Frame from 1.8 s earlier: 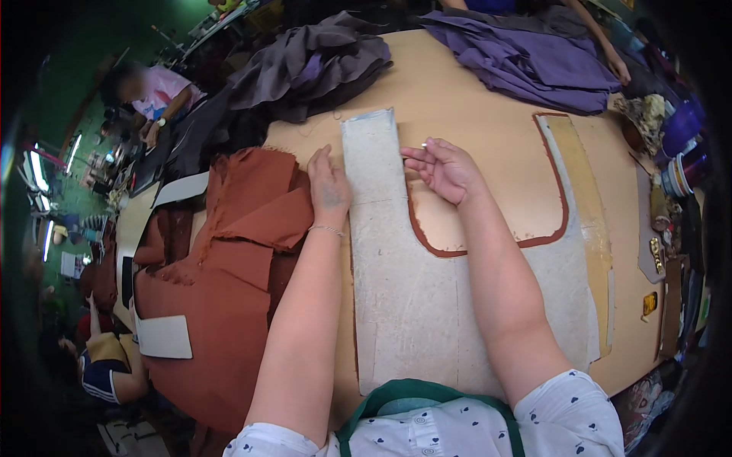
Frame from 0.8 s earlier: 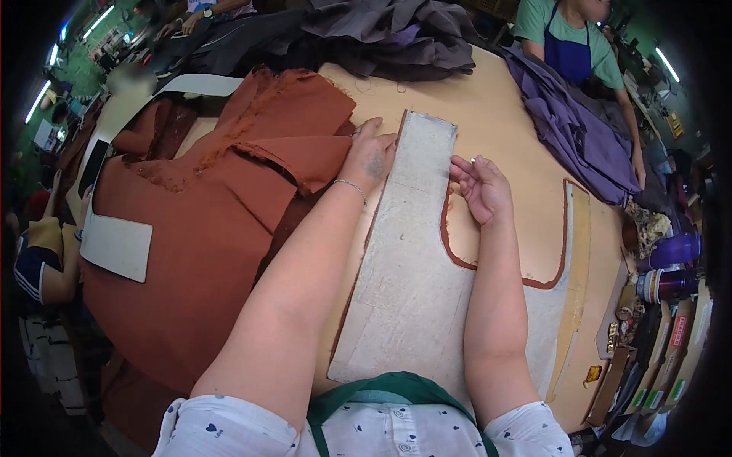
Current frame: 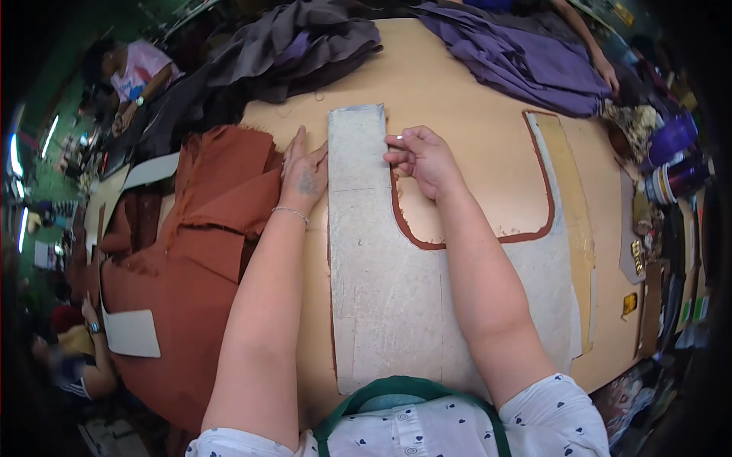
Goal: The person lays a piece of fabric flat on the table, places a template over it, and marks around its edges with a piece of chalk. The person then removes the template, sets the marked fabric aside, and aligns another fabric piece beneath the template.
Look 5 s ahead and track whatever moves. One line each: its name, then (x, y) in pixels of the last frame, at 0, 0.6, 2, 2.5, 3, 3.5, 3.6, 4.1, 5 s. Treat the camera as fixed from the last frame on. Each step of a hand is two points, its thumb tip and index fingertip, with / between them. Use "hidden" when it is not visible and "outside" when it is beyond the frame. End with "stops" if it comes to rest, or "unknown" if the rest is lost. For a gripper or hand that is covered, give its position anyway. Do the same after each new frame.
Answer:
grey U-shaped cardboard template with yellow strip: (440, 291) (444, 290) (457, 296) stops
small white chalk piece: (399, 137) (397, 139) hidden hidden hidden (446, 222) (441, 228) hidden hidden
left hand: (326, 157)/(329, 144) (325, 154)/(324, 137) (366, 181)/(344, 141) (369, 161)/(346, 142) (367, 163)/(347, 144) (429, 274)/(390, 224) (433, 281)/(390, 227) (431, 281)/(390, 227) (433, 281)/(395, 230)
right hand: (404, 132)/(400, 137) (401, 132)/(396, 138) (386, 119)/(393, 119) (391, 200)/(398, 197) (431, 248)/(437, 243) (451, 223)/(448, 221) (445, 229)/(443, 227) (435, 251)/(434, 246) (556, 233)/(555, 232)

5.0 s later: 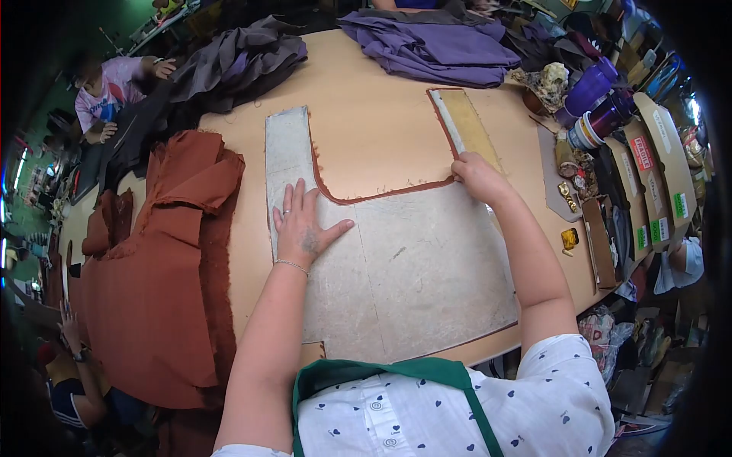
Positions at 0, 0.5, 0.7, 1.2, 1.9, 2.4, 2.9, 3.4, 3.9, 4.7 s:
left hand: (351, 226)/(315, 190) (352, 226)/(316, 189) (352, 227)/(316, 190) (347, 227)/(316, 188) (462, 144)/(451, 121) (462, 142)/(450, 122) (492, 190)/(478, 150) (508, 199)/(492, 162) (506, 207)/(493, 164) (481, 216)/(484, 189)
right hand: (460, 177)/(460, 176) (457, 135)/(455, 136) (443, 111)/(441, 114) (436, 80)/(436, 80) (436, 87)/(434, 86) (497, 88)/(495, 86) (505, 124)/(504, 124) (466, 89)/(467, 90) (506, 162)/(506, 163) (568, 294)/(568, 294)

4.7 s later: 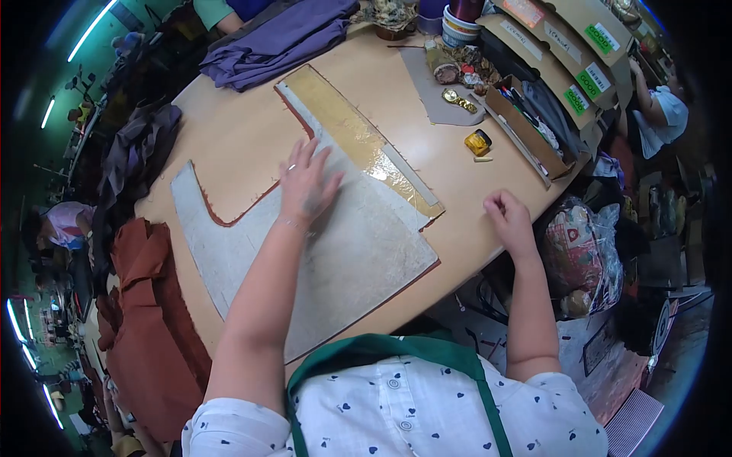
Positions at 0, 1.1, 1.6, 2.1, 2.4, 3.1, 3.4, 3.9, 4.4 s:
grey U-shaped cardboard template with yellow strip: (332, 234) (315, 227) (329, 230) (487, 75) (484, 114) (486, 122) (409, 174) (314, 250) (313, 251)
rust-brown U-shaped fabric piece: (254, 206) (254, 206) (254, 206) (254, 206) (254, 206) (282, 279) (162, 324) outside outside
left hand: (335, 176)/(324, 150) (225, 312)/(223, 312) (230, 323)/(230, 312) (220, 330)/(203, 321) (211, 331)/(207, 330) (194, 334)/(192, 317) (111, 380)/(103, 351) outside outside
right hand: (490, 207)/(491, 206) (400, 167)/(418, 159) (459, 193)/(450, 168) (664, 215)/(656, 190) (670, 231)/(666, 205) (658, 239)/(656, 216) (585, 223)/(580, 195) (414, 223)/(407, 205) (413, 223)/(409, 209)

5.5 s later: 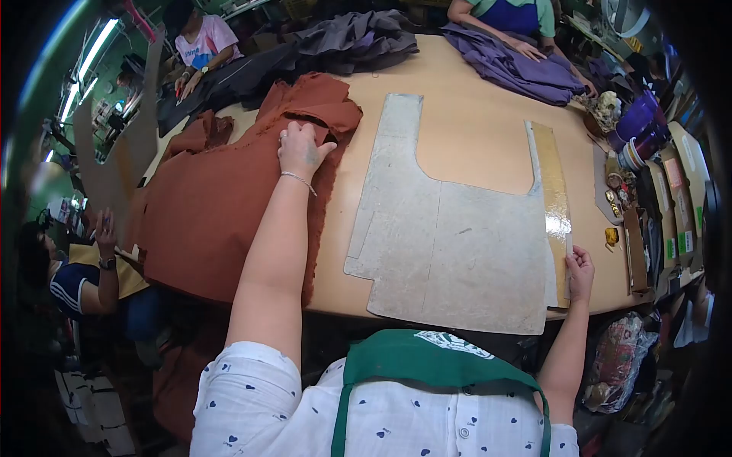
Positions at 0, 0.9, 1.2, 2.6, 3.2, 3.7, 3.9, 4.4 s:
rust-brown U-shaped fabric piece: (223, 211) (229, 199) (229, 200) (240, 179) (153, 204) (167, 207) (183, 188) (404, 158)
left hand: (326, 146)/(312, 141) (316, 138)/(311, 141) (319, 143)/(310, 144) (175, 112)/(185, 111) (209, 87)/(215, 97) (251, 198)/(245, 196) (224, 179)/(212, 175) (214, 168)/(193, 170)
right hand: (568, 255)/(571, 248) (569, 253)/(572, 247) (569, 253)/(572, 246) (566, 253)/(570, 246) (229, 211)/(253, 181) (221, 134)/(218, 146) (216, 124)/(207, 139) (591, 164)/(575, 154)

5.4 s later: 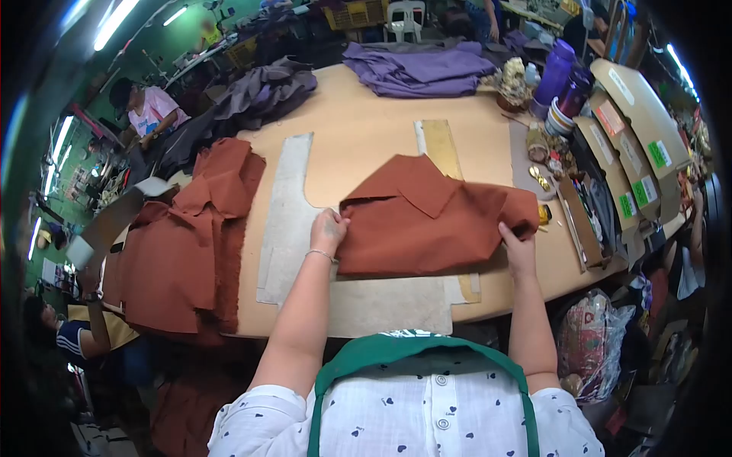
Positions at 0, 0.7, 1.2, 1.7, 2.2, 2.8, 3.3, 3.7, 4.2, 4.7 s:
rust-brown U-shaped fabric piece: (429, 226) (390, 180) (330, 127) (357, 218) (357, 250) (352, 251) (354, 250) (350, 244) (354, 245) (376, 243)
left hand: (346, 220)/(335, 222) (243, 157)/(246, 150) (178, 130)/(175, 120) (253, 233)/(272, 229) (255, 279)/(236, 256) (259, 142)/(260, 157) (268, 136)/(271, 146) (282, 130)/(283, 124) (268, 216)/(251, 215) (283, 251)/(273, 248)
right hand: (501, 224)/(505, 214) (524, 144)/(514, 134) (499, 100)/(492, 100) (455, 223)/(461, 209) (448, 286)/(469, 244) (388, 277)/(399, 245) (388, 274)/(400, 244) unknown

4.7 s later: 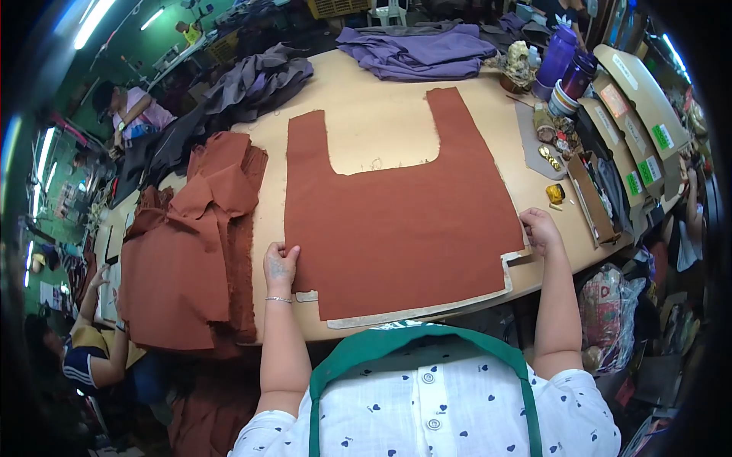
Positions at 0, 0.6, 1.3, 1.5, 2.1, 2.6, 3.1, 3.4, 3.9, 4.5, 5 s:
grey U-shaped cardboard template with yellow strip: (417, 311) (417, 311) (417, 311) (417, 311) (417, 311) (417, 311) (417, 311) (496, 176) (496, 188) (490, 187) (504, 188)
rust-brown U-shaped fabric piece: (398, 231) (396, 238) (412, 234) (420, 234) (415, 239) (416, 243) (402, 232) (397, 236) (390, 239) stops
left hand: (299, 248)/(287, 246) (332, 236)/(318, 224) (407, 162)/(403, 162) (438, 163)/(434, 156) (432, 174)/(429, 166) (408, 122)/(404, 123) (282, 244)/(263, 240) (292, 257)/(276, 257) (286, 258)/(275, 261) (272, 261)/(268, 267) (290, 269)/(263, 255)
right hand: (520, 213)/(518, 216) (484, 165)/(496, 161) (447, 180)/(455, 176) (460, 209)/(465, 201) (462, 167)/(459, 167) (456, 98)/(461, 90) (500, 178)/(504, 180) (494, 173)/(489, 180) (500, 198)/(491, 198) (500, 197)/(493, 196) (541, 187)/(537, 170)

